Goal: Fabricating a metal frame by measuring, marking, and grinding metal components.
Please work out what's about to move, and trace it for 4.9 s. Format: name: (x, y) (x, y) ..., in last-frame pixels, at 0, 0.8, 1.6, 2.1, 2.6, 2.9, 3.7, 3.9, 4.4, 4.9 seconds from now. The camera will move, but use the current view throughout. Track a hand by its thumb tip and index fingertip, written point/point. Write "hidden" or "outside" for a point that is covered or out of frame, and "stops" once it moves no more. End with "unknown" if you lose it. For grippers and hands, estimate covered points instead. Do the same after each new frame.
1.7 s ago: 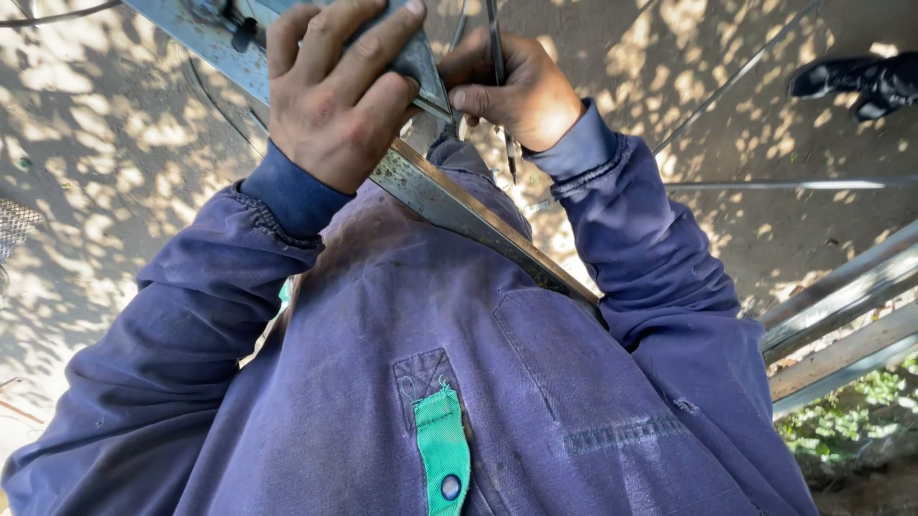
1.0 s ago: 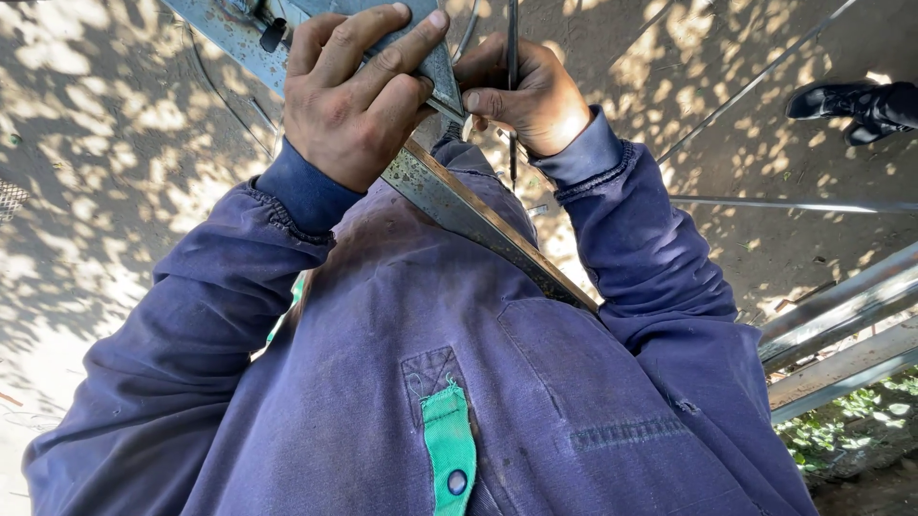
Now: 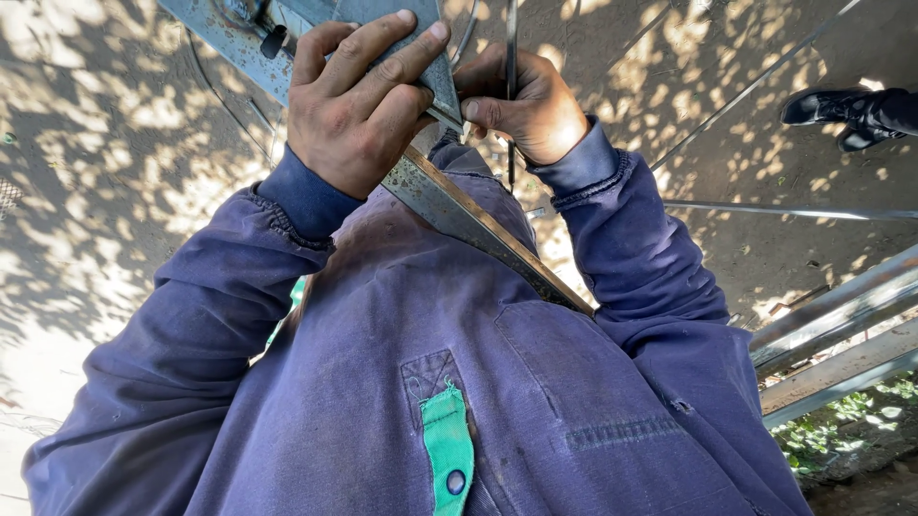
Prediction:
triangular metal plate: (406, 54) (401, 46) (397, 44) (400, 46) (399, 40) (399, 35) (399, 34) (402, 27) (392, 1) (168, 121)
thin steel rod: (511, 60) (505, 58) (503, 56) (510, 58) (769, 148) (717, 258) (689, 285) (715, 281) outside outside
left hand: (440, 76)/(410, 104) (432, 74)/(410, 104) (437, 77)/(405, 102) (442, 79)/(405, 103) (446, 75)/(409, 91) (443, 72)/(406, 91) (441, 65)/(407, 88) (447, 69)/(411, 83) (430, 82)/(415, 94) (155, 164)/(136, 109)
right hand: (461, 108)/(456, 87) (455, 111)/(462, 86) (454, 110)/(458, 88) (460, 102)/(460, 84) (849, 195)/(744, 164) (712, 251)/(636, 234) (633, 268)/(589, 253) (668, 276)/(626, 267) (488, 68)/(490, 95) (492, 82)/(498, 74)

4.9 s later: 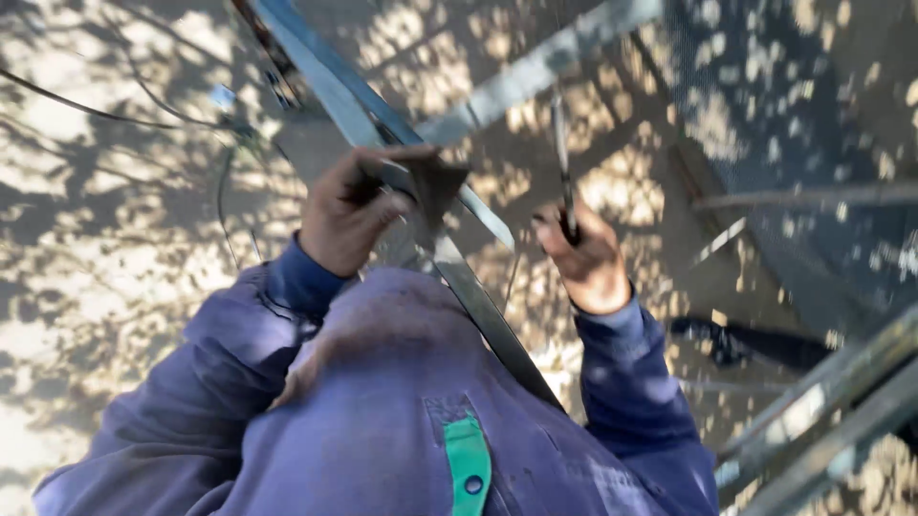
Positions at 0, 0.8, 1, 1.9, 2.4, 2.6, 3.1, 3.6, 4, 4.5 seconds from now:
triangular metal plate: (426, 186) (45, 73) (18, 40) outside outside outside stops
thin steel rod: (564, 165) (101, 22) outside outside outside outside stops
left hand: (409, 202)/(401, 181) outside/(11, 21) outside outside outside outside outside outside outside outside
right hand: (540, 219)/(538, 219) (123, 92)/(132, 103) (74, 49)/(85, 63) outside outside outside outside outside outside outside

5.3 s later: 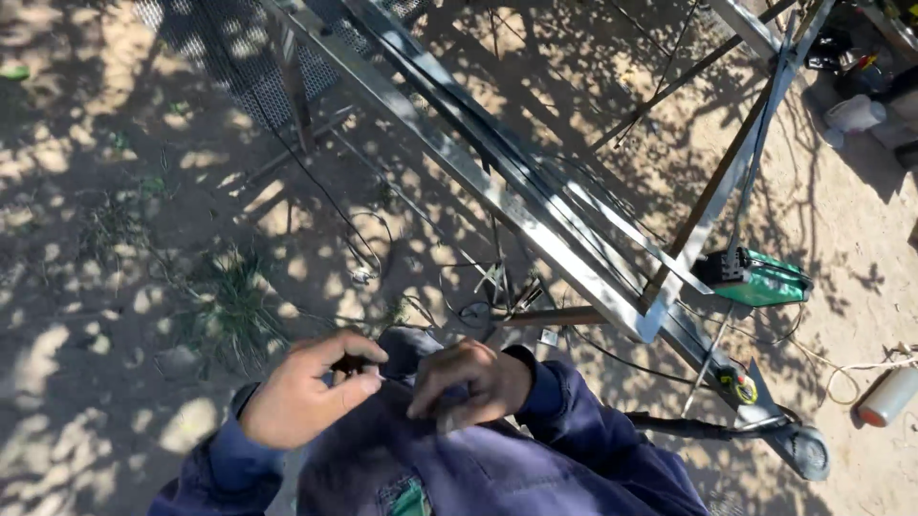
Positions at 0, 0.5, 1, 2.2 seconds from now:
left hand: (373, 375)/(382, 356) (264, 54)/(268, 52) outside (266, 312)/(275, 322)
right hand: (438, 424)/(413, 407) (291, 121)/(263, 102) outside/(197, 3) outside

